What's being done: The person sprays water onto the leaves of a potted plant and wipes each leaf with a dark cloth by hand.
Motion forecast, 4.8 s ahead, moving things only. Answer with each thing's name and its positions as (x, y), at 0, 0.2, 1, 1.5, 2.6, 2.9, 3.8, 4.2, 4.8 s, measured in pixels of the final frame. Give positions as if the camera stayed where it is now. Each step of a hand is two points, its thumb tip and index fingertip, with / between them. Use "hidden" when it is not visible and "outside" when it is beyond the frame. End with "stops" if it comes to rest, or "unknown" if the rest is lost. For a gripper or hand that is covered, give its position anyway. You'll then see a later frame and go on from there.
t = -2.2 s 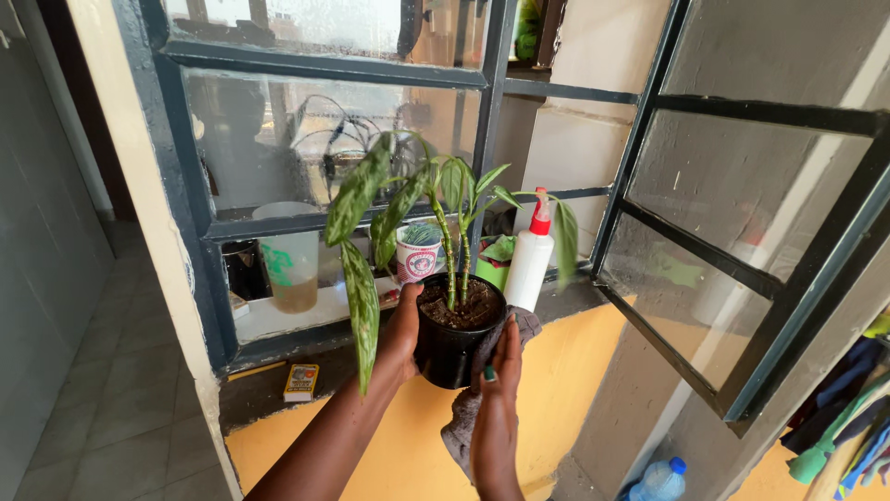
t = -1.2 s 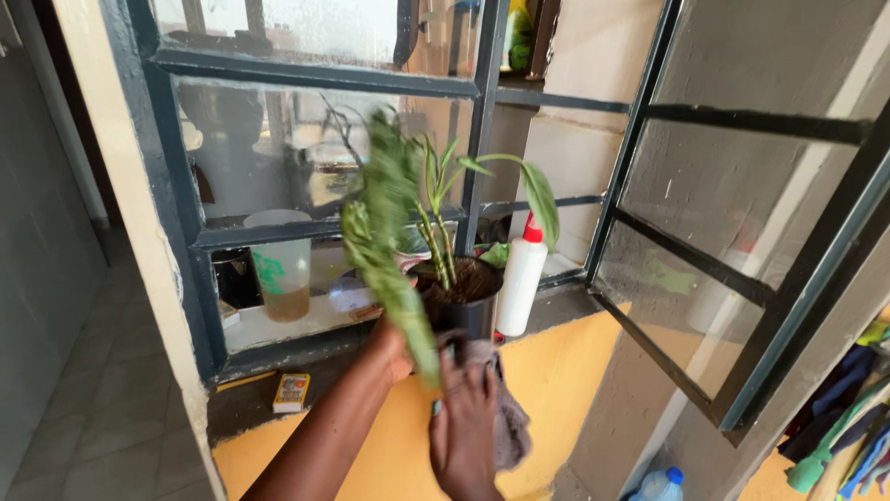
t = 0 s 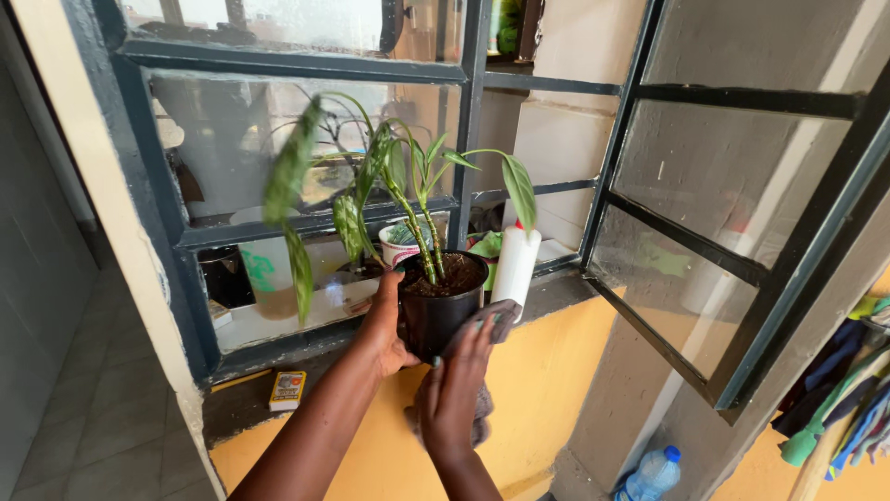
leafy plant in black pot: (441, 302) (440, 294) (414, 303) (432, 326) (445, 323) (451, 318) (432, 311) (411, 314) (382, 330)
dark gray cloth: (473, 390) (477, 408) (424, 433) (455, 422) (417, 434) (426, 423) (468, 428) (438, 428) (402, 459)
left hand: (398, 272)/(429, 293) (399, 262)/(423, 283) (371, 281)/(394, 304) (387, 291)/(406, 305) (426, 315)/(395, 297) (416, 305)/(386, 269) (430, 347)/(363, 241) (420, 343)/(336, 258) (406, 352)/(330, 298)
right hand: (439, 362)/(471, 322) (413, 379)/(401, 332) (440, 321)/(461, 279) (497, 306)/(465, 298) (466, 357)/(426, 349) (477, 345)/(428, 333) (482, 328)/(443, 346) (455, 317)/(453, 304) (414, 361)/(425, 323)

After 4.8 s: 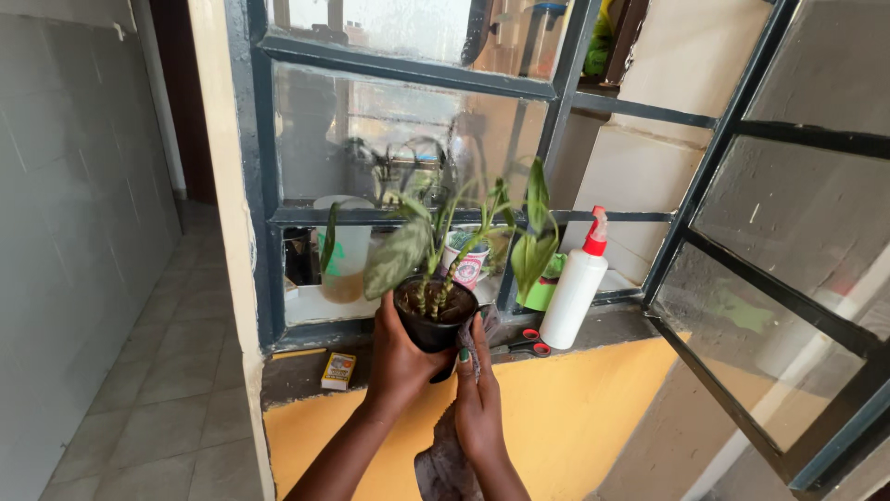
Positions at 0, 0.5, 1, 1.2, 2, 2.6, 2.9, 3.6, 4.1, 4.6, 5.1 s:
leafy plant in black pot: (435, 320) (419, 333) (421, 333) (421, 329) (413, 332) (433, 338) stops
dark gray cloth: (445, 448) (424, 447) (415, 451) (404, 456) (398, 479) (429, 408) (431, 442) (452, 463) (438, 477) (355, 456) (366, 394)
white spray bottle with red nozzle: (576, 289) (576, 289) (576, 289) (576, 289) (576, 289) (576, 289) (576, 289) (586, 287) (598, 293) (565, 487) outside
left hand: (460, 345)/(395, 282) (440, 359)/(385, 304) (413, 340)/(386, 300) (414, 340)/(388, 297) (411, 348)/(368, 301) (414, 454)/(410, 420) (428, 466)/(429, 435) (431, 424)/(443, 429) (430, 433)/(426, 451) (414, 342)/(411, 307) (376, 284)/(355, 239)
right hand: (467, 355)/(480, 321) (456, 356)/(474, 319) (448, 359)/(471, 327) (435, 368)/(461, 334) (416, 411)/(429, 365) (418, 455)/(419, 413) (450, 445)/(448, 413) (581, 275)/(620, 267) (599, 247)/(613, 242) (534, 432)/(544, 355) (509, 412)/(502, 343)

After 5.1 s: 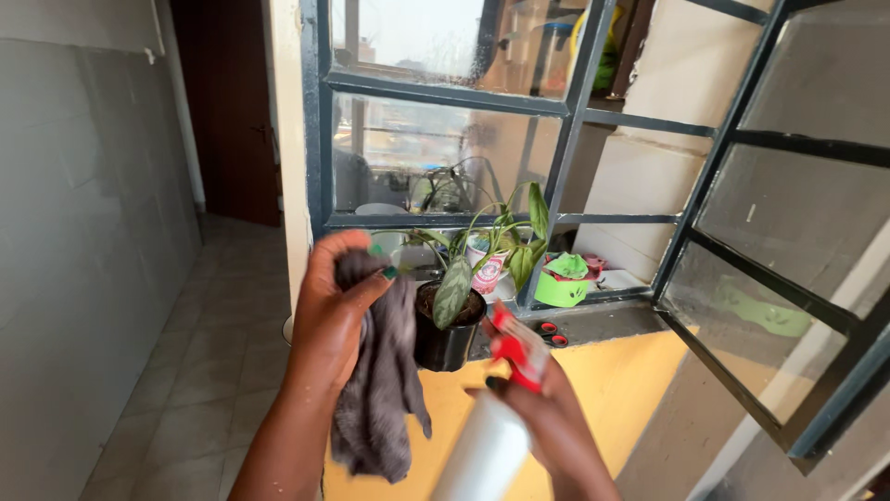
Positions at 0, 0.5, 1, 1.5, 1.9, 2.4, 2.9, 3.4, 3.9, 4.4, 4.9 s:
dark gray cloth: (378, 373) (414, 292) (413, 314) (376, 446) (372, 426) (418, 424) (415, 438) (412, 448) (410, 450) (405, 425) (406, 415)
white spray bottle with red nozzle: (491, 438) (444, 419) (447, 419) (445, 431) (459, 454) (487, 470) (485, 481) (482, 486) (478, 486) (492, 460) (486, 441)
left hand: (387, 274)/(369, 235) (416, 282)/(441, 230) (426, 323)/(453, 251) (397, 384)/(432, 315) (362, 359)/(387, 329) (459, 336)/(463, 319) (454, 349)/(469, 317) (447, 366)/(464, 321) (448, 359)/(462, 323) (440, 312)/(448, 299) (444, 304)/(449, 287)
right hand: (509, 393)/(502, 332) (481, 344)/(478, 295) (495, 341)/(484, 288) (492, 365)/(459, 316) (499, 406)/(490, 340) (497, 435)/(512, 378) (500, 454)/(500, 421) (491, 453)/(489, 427) (500, 457)/(491, 432) (511, 416)/(511, 378) (508, 390)/(512, 347)

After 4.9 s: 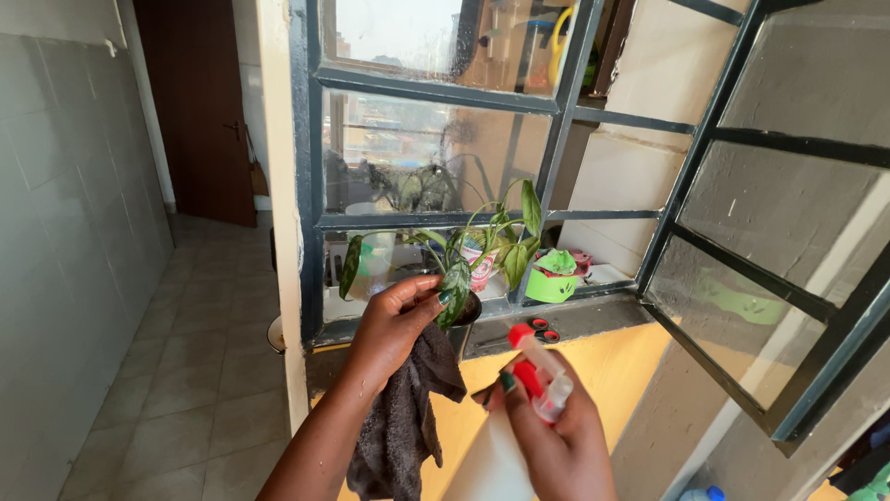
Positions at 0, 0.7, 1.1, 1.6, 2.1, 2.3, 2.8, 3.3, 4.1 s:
dark gray cloth: (402, 413) (397, 410) (324, 386) (409, 371) (429, 307) (425, 309) (368, 389) (433, 307) (401, 395)
white spray bottle with red nozzle: (502, 445) (503, 447) (461, 418) (446, 412) (451, 407) (450, 409) (459, 426) (461, 445) (474, 437)
left hand: (440, 300)/(445, 282) (434, 301)/(438, 279) (327, 296)/(311, 244) (428, 279)/(451, 221) (420, 329)/(427, 251) (410, 345)/(418, 275) (367, 369)/(343, 311) (416, 344)/(428, 281) (385, 412)/(392, 361)
right hand: (508, 388)/(511, 343) (512, 388)/(514, 344) (485, 342)/(478, 314) (480, 330)/(463, 277) (488, 332)/(473, 289) (489, 336)/(473, 293) (491, 356)/(481, 308) (490, 371)/(471, 323) (503, 364)/(484, 308)

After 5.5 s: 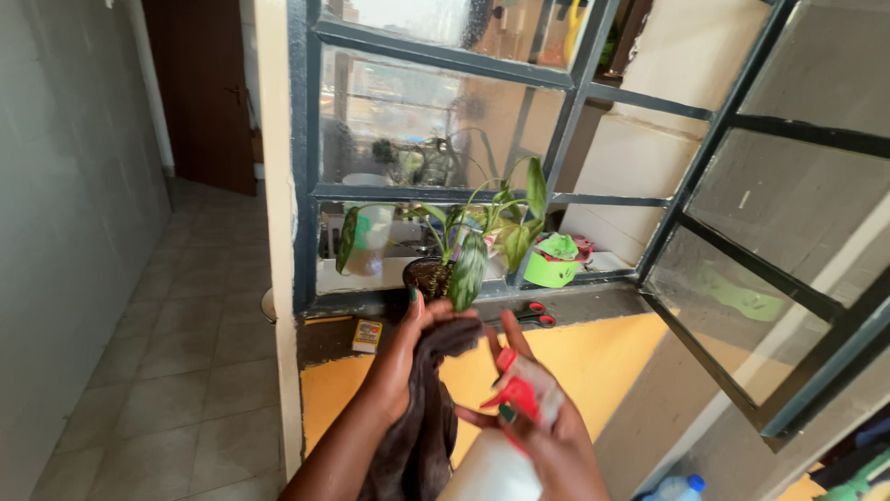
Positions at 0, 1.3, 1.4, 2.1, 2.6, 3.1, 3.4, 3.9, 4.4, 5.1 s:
dark gray cloth: (421, 417) (388, 430) (355, 429) (297, 342) (333, 365) (384, 248) (342, 286) (376, 261) (391, 260) (378, 300)
white spray bottle with red nozzle: (499, 459) (525, 468) (501, 463) (351, 383) (399, 387) (403, 386) (402, 383) (399, 397) (400, 396) (402, 406)
left hand: (415, 295)/(461, 301) (405, 346)/(404, 318) (374, 352)/(374, 316) (288, 272)/(284, 237) (363, 270)/(391, 229) (359, 302)/(384, 262) (329, 312)/(346, 266) (351, 295)/(374, 248) (370, 305)/(392, 259) (351, 343)/(364, 297)
right hand: (508, 418)/(496, 346) (498, 486)/(488, 464) (480, 481)/(470, 458) (377, 297)/(376, 277) (435, 297)/(422, 243) (437, 299)/(431, 248) (439, 294)/(431, 242) (420, 318)/(413, 275) (425, 312)/(410, 276) (405, 339)/(397, 311)

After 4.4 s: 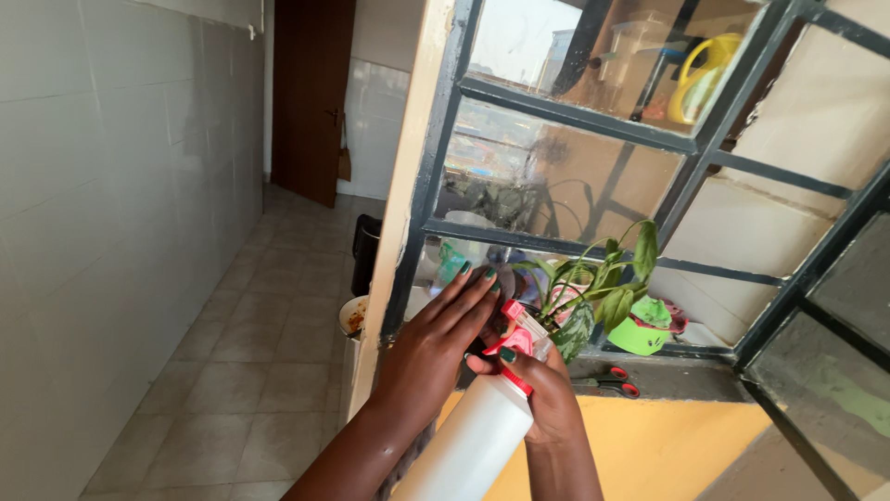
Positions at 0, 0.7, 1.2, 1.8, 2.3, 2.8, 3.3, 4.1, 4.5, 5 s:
dark gray cloth: (487, 296) (465, 332) (455, 347) (394, 436) (410, 422) (420, 413) (410, 390) (412, 397) (421, 402) (437, 453)
white spray bottle with red nozzle: (474, 434) (470, 444) (464, 448) (477, 454) (484, 476) outside (513, 472) (452, 447) (453, 476) outside
left hand: (459, 337)/(489, 295) (432, 371)/(453, 328) (421, 389)/(448, 341) (389, 426)/(395, 375) (418, 346)/(430, 299) (424, 337)/(431, 286) (414, 323)/(425, 266) (436, 335)/(443, 283) (439, 334)/(443, 276) (443, 412)/(436, 376)
right hand: (511, 353)/(497, 314) (482, 376)/(475, 345) (484, 382)/(472, 345) (495, 389)/(483, 320) (495, 445)/(491, 427) (520, 434)/(494, 407) (512, 431)/(533, 349) (466, 378)/(478, 358) (455, 433)/(463, 373) (556, 483)/(559, 441)

